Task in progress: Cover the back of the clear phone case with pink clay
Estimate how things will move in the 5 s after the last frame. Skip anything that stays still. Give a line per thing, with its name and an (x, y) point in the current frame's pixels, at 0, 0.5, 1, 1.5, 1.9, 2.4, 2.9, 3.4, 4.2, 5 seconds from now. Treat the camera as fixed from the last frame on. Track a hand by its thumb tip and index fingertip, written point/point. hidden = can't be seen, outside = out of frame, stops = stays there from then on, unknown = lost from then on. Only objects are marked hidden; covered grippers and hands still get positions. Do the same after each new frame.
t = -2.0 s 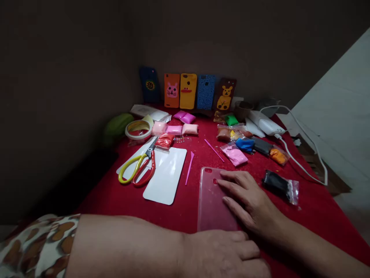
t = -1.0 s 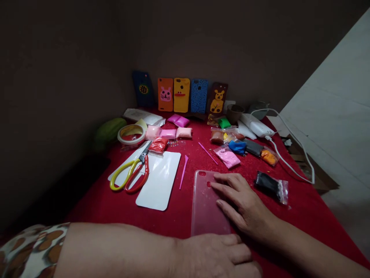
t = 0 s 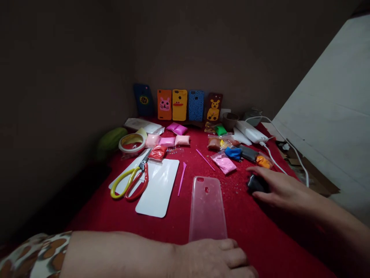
bag of black clay: (258, 185) (246, 179) (251, 186) (238, 192) (243, 210) (244, 212) (244, 217) (242, 207) (246, 209) (248, 213)
left hand: outside outside outside (245, 218)/(235, 221) (239, 222)/(229, 238) (239, 235)/(245, 244) (235, 237)/(235, 247) (231, 226)/(234, 237) (246, 245)/(224, 244) (240, 237)/(219, 244)
right hand: (251, 188)/(246, 171) (245, 168)/(240, 171) (244, 171)/(243, 174) (240, 180)/(233, 170) (245, 196)/(232, 181) (245, 216)/(230, 209) (245, 235)/(232, 214) (236, 222)/(232, 206) (242, 212)/(238, 208) (234, 221)/(238, 226)

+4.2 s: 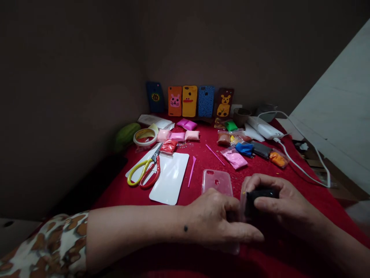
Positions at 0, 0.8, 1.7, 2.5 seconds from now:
bag of black clay: (258, 201) (261, 205) (267, 186) (260, 182)
left hand: (257, 235)/(235, 233) (252, 228)/(229, 231) (246, 246)/(238, 232) (253, 258)/(248, 231)
right hand: (254, 203)/(249, 201) (245, 211)/(249, 217) (255, 173)/(265, 183) (255, 177)/(249, 178)

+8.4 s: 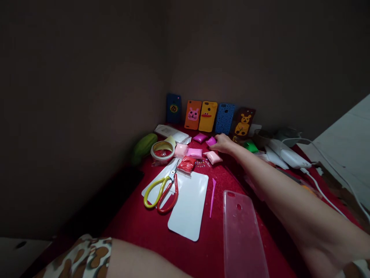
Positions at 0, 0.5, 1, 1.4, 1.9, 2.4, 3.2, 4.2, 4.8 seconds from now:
bag of bright pink clay: (212, 141) (219, 138) (263, 189) (287, 253) (282, 264) (277, 266) (281, 272) (282, 266) (283, 270)
right hand: (210, 144)/(212, 141) (213, 140)/(217, 131) (254, 184)/(259, 180) (283, 240)/(266, 220) (285, 269)/(269, 245) (275, 269)/(266, 250) outside/(268, 252) (283, 270)/(268, 241) (282, 274)/outside

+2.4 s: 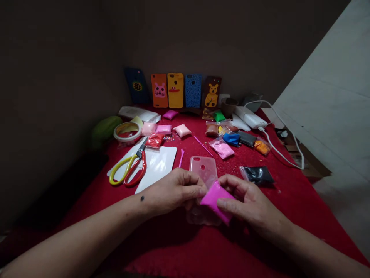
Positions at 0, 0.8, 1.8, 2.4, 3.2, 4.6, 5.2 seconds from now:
left hand: (215, 196)/(203, 203) (216, 198)/(202, 205) (219, 202)/(204, 207) (222, 216)/(210, 225) (216, 207)/(204, 217) (207, 197)/(198, 204) (206, 176)/(199, 188)
right hand: (214, 203)/(214, 193) (219, 207)/(214, 194) (220, 202)/(213, 186) (217, 204)/(227, 225) (216, 201)/(225, 219) (215, 215)/(211, 168) (212, 212)/(207, 193)

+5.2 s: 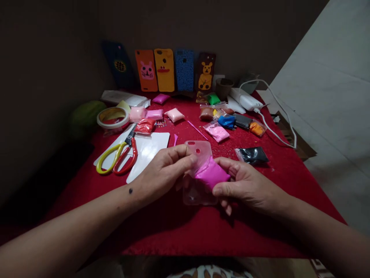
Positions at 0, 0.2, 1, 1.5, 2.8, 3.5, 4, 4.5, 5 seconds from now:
bag of bright pink clay: (210, 175) (211, 172) (209, 182) (208, 184) (213, 175) (217, 166) (215, 176) (217, 173) (217, 172)
left hand: (199, 157)/(193, 170) (202, 156)/(193, 173) (201, 169)/(206, 170) (206, 168)/(205, 168) (201, 171)/(207, 166) (215, 183)/(222, 157) (214, 188)/(217, 168) (216, 192)/(221, 163) (216, 183)/(218, 167)
right hand: (207, 192)/(202, 175) (207, 192)/(204, 172) (208, 201)/(200, 191) (211, 202)/(202, 193) (212, 188)/(201, 172) (217, 173)/(205, 148) (217, 180)/(201, 158) stops

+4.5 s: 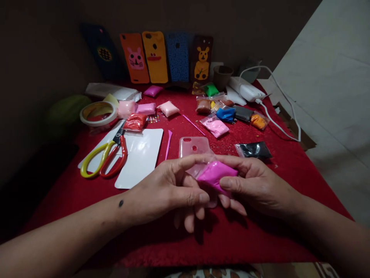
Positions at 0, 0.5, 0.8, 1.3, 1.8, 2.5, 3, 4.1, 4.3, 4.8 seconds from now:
bag of bright pink clay: (216, 175) (215, 173) (218, 180) (224, 191) (219, 183) (215, 197) (219, 180) (219, 181) (220, 182) (221, 171)
left hand: (215, 198)/(219, 162) (214, 188)/(217, 166) (217, 197)/(218, 174) (230, 215)/(229, 185) (226, 199)/(222, 183) (218, 219)/(216, 213) (211, 203)/(217, 179) (206, 200)/(218, 177) (211, 197)/(211, 180) (211, 201)/(217, 173)
right hand: (216, 182)/(197, 161) (214, 180)/(198, 158) (217, 181)/(199, 165) (213, 167)/(216, 189) (211, 167)/(197, 167) (224, 214)/(206, 208) (227, 196)/(213, 183) (228, 203)/(211, 186) (224, 199)/(215, 187) (224, 179)/(209, 156)

